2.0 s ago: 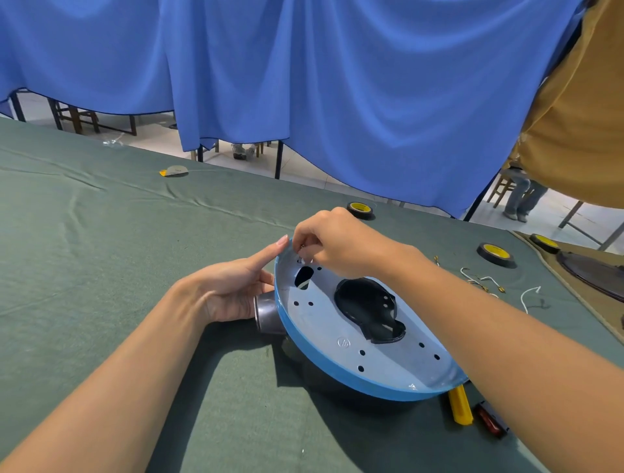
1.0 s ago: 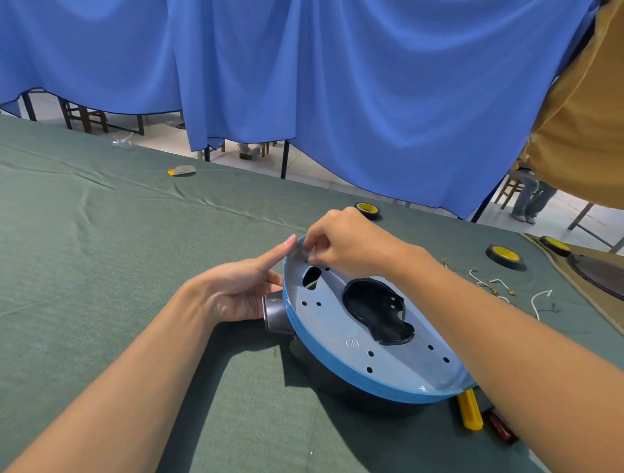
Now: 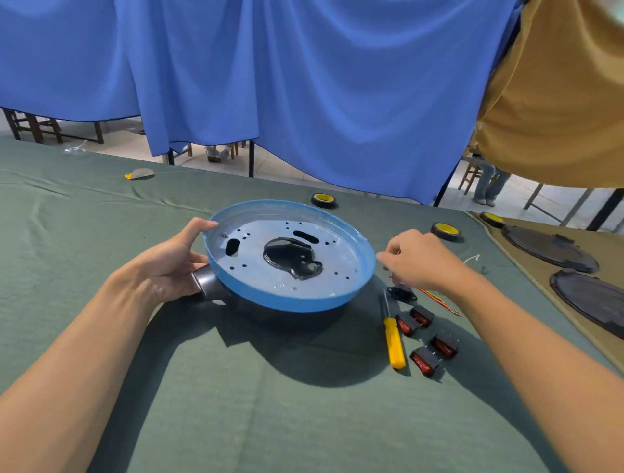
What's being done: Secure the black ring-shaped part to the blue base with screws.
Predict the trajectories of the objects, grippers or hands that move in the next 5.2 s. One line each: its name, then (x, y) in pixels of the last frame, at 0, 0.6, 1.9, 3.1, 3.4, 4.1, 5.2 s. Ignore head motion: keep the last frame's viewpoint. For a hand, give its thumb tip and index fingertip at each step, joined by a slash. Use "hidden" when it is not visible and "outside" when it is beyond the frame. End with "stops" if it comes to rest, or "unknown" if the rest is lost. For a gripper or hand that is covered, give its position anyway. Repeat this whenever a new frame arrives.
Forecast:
round blue base with black ring attached: (292, 257) (284, 252) (302, 317) (298, 325) stops
yellow-handled screwdriver: (392, 330) (400, 330) (262, 193) (250, 205) (247, 206) (237, 220) (235, 214)
small silver screw: (225, 235) (219, 234) (245, 248) (237, 265) stops
left hand: (222, 231)/(232, 266) (219, 231)/(228, 260) (253, 228)/(253, 268) (239, 230)/(249, 238) (238, 239)/(250, 238) (235, 262)/(248, 267) (246, 244)/(254, 244)
right hand: (382, 258)/(387, 273) (388, 306)/(401, 302) (262, 186)/(262, 161) (247, 198)/(247, 170) (244, 199)/(241, 171) (243, 213)/(217, 200) (219, 190)/(239, 184)

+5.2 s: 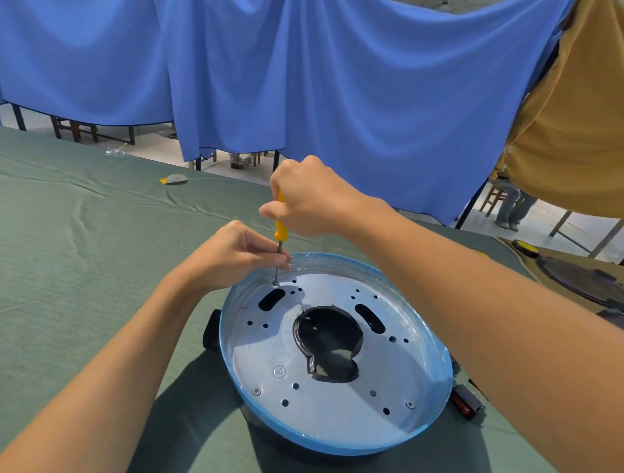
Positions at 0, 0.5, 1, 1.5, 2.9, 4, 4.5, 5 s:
yellow-handled screwdriver: (281, 232) (282, 233) (283, 232) (282, 236) (285, 234) (278, 235) (283, 232) (286, 251)
left hand: (283, 260)/(292, 261) (285, 261)/(296, 266) (290, 254)/(294, 268) (289, 259)/(295, 265) (290, 262)/(290, 259) (299, 266)/(280, 277) (297, 265)/(296, 269) (295, 267)/(269, 283)
right hand: (263, 205)/(284, 200) (277, 217)/(273, 216) (270, 219)/(276, 214) (260, 220)/(279, 215) (268, 214)/(282, 211) (284, 206)/(283, 226) (287, 234)/(295, 224) (287, 238)/(299, 237)

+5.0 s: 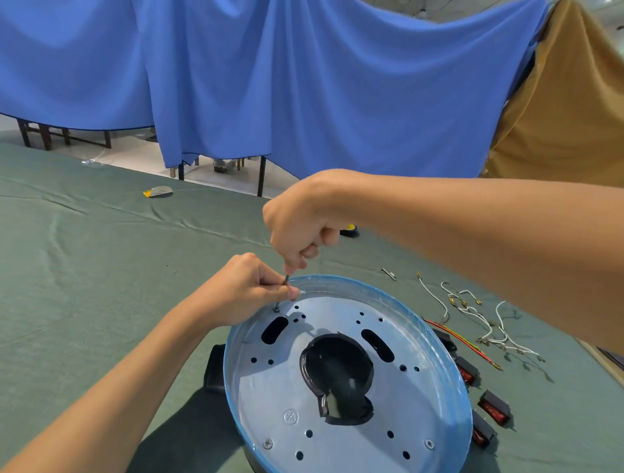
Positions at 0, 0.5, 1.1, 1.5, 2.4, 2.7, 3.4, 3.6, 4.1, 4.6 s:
yellow-handled screwdriver: (288, 276) (286, 259) (282, 275) (291, 264) (287, 263) (278, 264) (283, 265) (281, 280) (284, 273) (278, 261)
left hand: (297, 292)/(269, 309) (294, 289)/(290, 304) (295, 290)/(282, 315) (294, 294)/(264, 312) (295, 290)/(295, 282) (303, 293)/(296, 280) (290, 288)/(293, 284) stops
right hand: (289, 263)/(302, 262) (270, 260)/(291, 259) (274, 260)/(289, 244) (275, 262)/(294, 259) (279, 259)/(291, 261) (284, 272)/(281, 269) (284, 259)/(290, 244) (276, 261)/(291, 260) (280, 254)/(296, 245) (277, 256)/(285, 249)

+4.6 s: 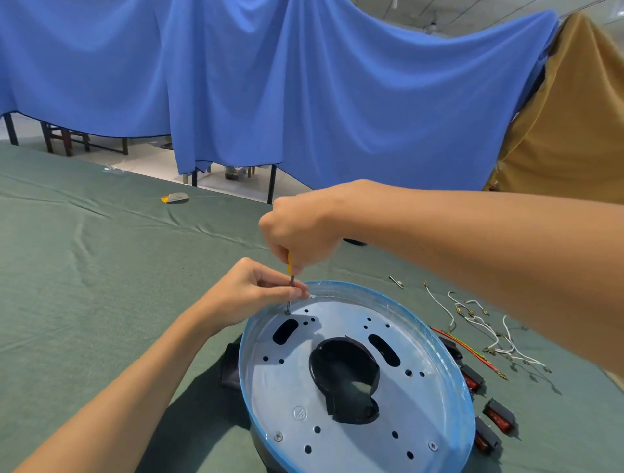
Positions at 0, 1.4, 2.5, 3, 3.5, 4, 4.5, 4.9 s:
left hand: (297, 294)/(307, 291) (286, 279)/(283, 306) (287, 279)/(283, 312) (287, 278)/(286, 311) (287, 280)/(281, 312) (291, 280)/(286, 316) (294, 290)/(298, 317) (294, 291)/(296, 318)
right hand: (289, 261)/(297, 254) (291, 253)/(308, 263) (294, 256)/(296, 248) (280, 254)/(303, 261) (281, 262)/(290, 249) (288, 241)/(310, 251) (300, 241)/(316, 256) (286, 256)/(293, 264)

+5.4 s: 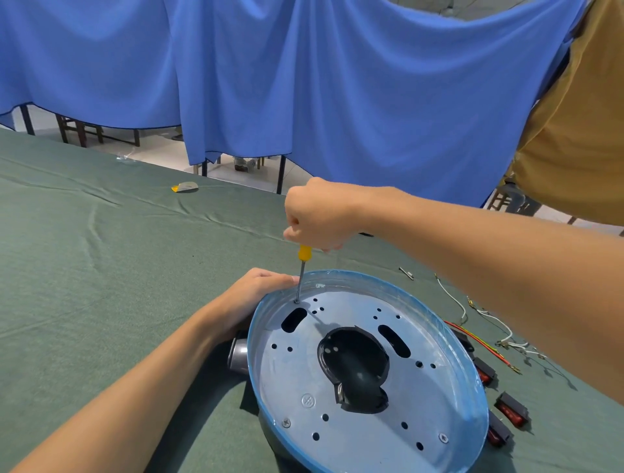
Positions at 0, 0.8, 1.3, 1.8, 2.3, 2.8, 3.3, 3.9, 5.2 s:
left hand: (302, 278)/(305, 305) (303, 279)/(303, 307) (303, 280)/(302, 306) (303, 281)/(310, 275) (311, 278)/(310, 270) (313, 281)/(312, 275) (315, 284)/(316, 277) (311, 282)/(311, 279) (308, 284)/(313, 289)
right hand: (291, 229)/(318, 240) (291, 237)/(327, 250) (281, 241)/(313, 241) (298, 246)/(301, 249) (304, 222)/(307, 247) (316, 234)/(330, 237) (297, 248)/(312, 241) (304, 236)/(318, 256) (294, 239)/(307, 240)

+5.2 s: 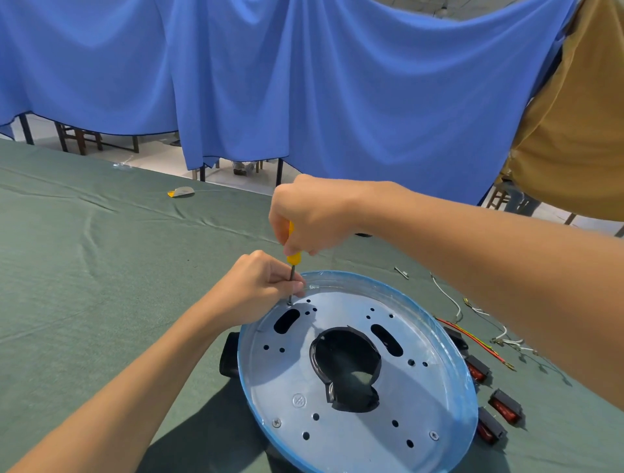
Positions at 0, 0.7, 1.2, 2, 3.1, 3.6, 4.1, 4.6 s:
right hand: (285, 241)/(297, 241) (286, 239)/(298, 238) (279, 228)/(305, 223) (283, 230)/(308, 233) (271, 234)/(302, 238) (279, 241)/(294, 235) (281, 239)/(309, 236) (286, 251)/(298, 248)

